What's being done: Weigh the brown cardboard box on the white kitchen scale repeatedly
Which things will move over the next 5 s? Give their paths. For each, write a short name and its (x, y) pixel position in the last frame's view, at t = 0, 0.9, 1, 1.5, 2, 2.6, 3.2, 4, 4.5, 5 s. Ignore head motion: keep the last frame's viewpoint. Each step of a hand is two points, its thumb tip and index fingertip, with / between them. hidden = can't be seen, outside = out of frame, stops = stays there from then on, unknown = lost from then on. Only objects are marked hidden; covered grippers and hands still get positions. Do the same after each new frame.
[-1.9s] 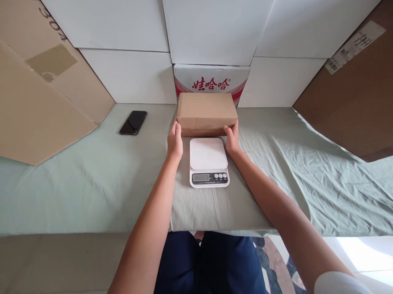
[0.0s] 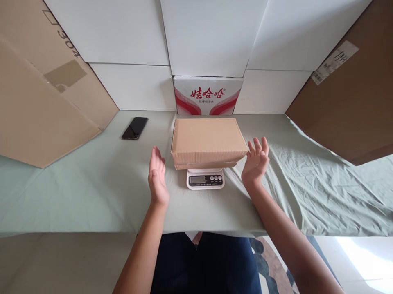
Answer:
small brown cardboard box: (208, 143) (208, 143) (208, 143) (208, 143) (204, 118) (203, 123) (203, 123) (204, 116) (207, 141) (207, 142)
left hand: (153, 169)/(154, 149) (151, 168)/(158, 148) (153, 168)/(158, 148) (177, 171)/(173, 151) (185, 137)/(180, 123) (185, 137)/(182, 126) (177, 133)/(174, 124) (181, 134)/(183, 123) (179, 171)/(175, 149) (180, 171)/(177, 150)
right hand: (260, 152)/(262, 137) (257, 150)/(253, 138) (257, 150)/(252, 138) (235, 159)/(234, 146) (223, 133)/(225, 122) (218, 133)/(221, 124) (224, 133)/(221, 126) (225, 133)/(224, 119) (231, 165)/(232, 148) (231, 163)/(233, 147)

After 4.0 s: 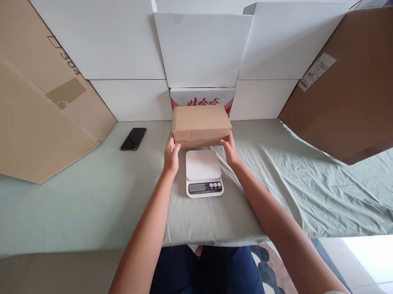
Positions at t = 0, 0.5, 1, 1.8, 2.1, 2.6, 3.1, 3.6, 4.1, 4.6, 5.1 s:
small brown cardboard box: (201, 125) (204, 149) (205, 150) (204, 151) (204, 151) (203, 129) (198, 128) (200, 129) (200, 129) (198, 126) (209, 153)
left hand: (179, 143)/(181, 132) (178, 181)/(174, 159) (179, 180)/(175, 159) (145, 180)/(144, 160) (163, 178)/(162, 159) (172, 150)/(173, 136) (172, 138)/(177, 130) (167, 136)/(172, 132) (171, 137)/(178, 132) (170, 143)/(171, 133) (171, 193)/(171, 168)
right hand: (221, 140)/(220, 128) (229, 172)/(229, 155) (229, 170)/(230, 154) (257, 160)/(259, 146) (246, 161)/(244, 147) (228, 143)/(229, 129) (218, 132)/(216, 126) (222, 133)/(224, 125) (220, 134)/(218, 126) (215, 139)/(219, 125) (232, 175)/(242, 151)

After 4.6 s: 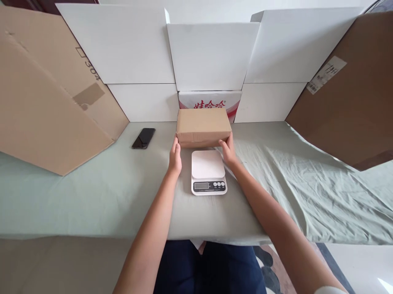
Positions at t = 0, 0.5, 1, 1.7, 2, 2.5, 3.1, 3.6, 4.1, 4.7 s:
small brown cardboard box: (203, 127) (214, 153) (212, 151) (211, 152) (211, 152) (211, 152) (209, 125) (206, 132) stops
left hand: (177, 143)/(178, 133) (177, 189)/(177, 166) (180, 182)/(179, 163) (179, 182)/(178, 162) (167, 182)/(163, 160) (176, 182)/(175, 162) (187, 139)/(187, 128) (184, 141)/(184, 134) (155, 140)/(157, 132) (173, 138)/(176, 133)
right hand: (220, 140)/(224, 126) (235, 175)/(245, 152) (232, 170)/(241, 150) (233, 170)/(240, 150) (279, 161)/(287, 147) (246, 164)/(245, 149) (227, 136)/(230, 126) (223, 140)/(227, 131) (251, 135)/(254, 132) (232, 137)/(234, 130)

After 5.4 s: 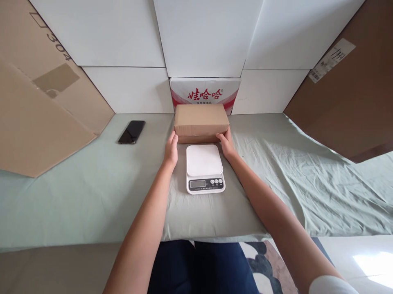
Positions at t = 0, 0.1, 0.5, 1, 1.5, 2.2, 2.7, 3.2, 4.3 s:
small brown cardboard box: (201, 123) (202, 119) (206, 139) (204, 147) (206, 147) (205, 147) (206, 147) (206, 147) (206, 141)
left hand: (176, 134)/(178, 126) (175, 135)/(177, 125) (178, 175)/(171, 148) (174, 181)/(168, 156) (175, 183)/(170, 157) (168, 181)/(163, 155) (162, 178)/(160, 155) (162, 177)/(160, 155) (171, 167)/(172, 148)
right hand: (218, 133)/(220, 120) (218, 132)/(223, 117) (229, 161)/(237, 138) (227, 165)/(232, 145) (230, 164)/(235, 144) (243, 157)/(247, 141) (262, 151)/(250, 145) (262, 151)/(251, 148) (234, 153)/(234, 139)

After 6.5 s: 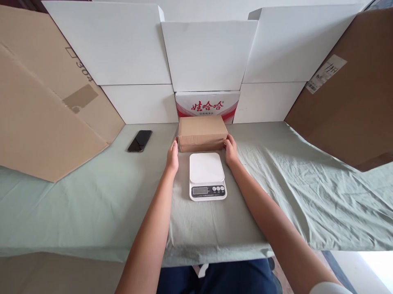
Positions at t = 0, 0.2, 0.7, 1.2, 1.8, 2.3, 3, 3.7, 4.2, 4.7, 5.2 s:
small brown cardboard box: (202, 133) (202, 133) (203, 133) (208, 132) (209, 155) (209, 156) (208, 156) (208, 156) (210, 154) (203, 131) (201, 134)
left hand: (175, 141)/(178, 136) (176, 141)/(180, 136) (179, 142)/(181, 136) (179, 155)/(179, 139) (178, 188)/(174, 167) (178, 188)/(174, 167) (159, 184)/(159, 164) (171, 180)/(169, 163) (179, 182)/(176, 161) (179, 141)/(183, 137) (152, 140)/(154, 134)
right hand: (225, 140)/(223, 135) (225, 140)/(222, 135) (220, 141)/(220, 132) (225, 153)/(230, 138) (231, 175)/(233, 159) (232, 175)/(236, 157) (251, 161)/(250, 152) (248, 158)/(245, 152) (234, 168)/(235, 152) (220, 140)/(220, 131) (233, 139)/(239, 131)

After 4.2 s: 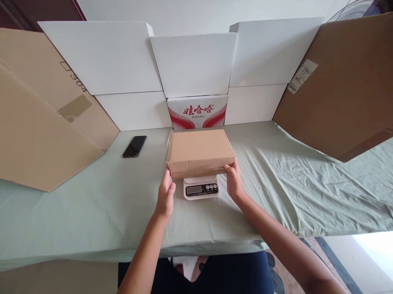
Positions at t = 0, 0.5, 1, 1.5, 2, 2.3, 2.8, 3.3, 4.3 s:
small brown cardboard box: (200, 154) (194, 134) (193, 137) (193, 137) (194, 136) (194, 135) (194, 132) (199, 155) (200, 155)
left hand: (172, 181)/(169, 162) (172, 144)/(176, 140) (145, 145)/(147, 139) (162, 143)/(166, 139) (163, 143)/(172, 141) (163, 143)/(173, 141) (156, 148)/(170, 141) (156, 188)/(168, 168) (148, 185)/(163, 165)
right hand: (224, 165)/(224, 151) (210, 141)/(211, 133) (223, 140)/(229, 132) (218, 141)/(219, 133) (211, 143)/(210, 136) (211, 144)/(210, 136) (209, 147)/(216, 131) (219, 175)/(227, 155) (226, 170)/(234, 151)

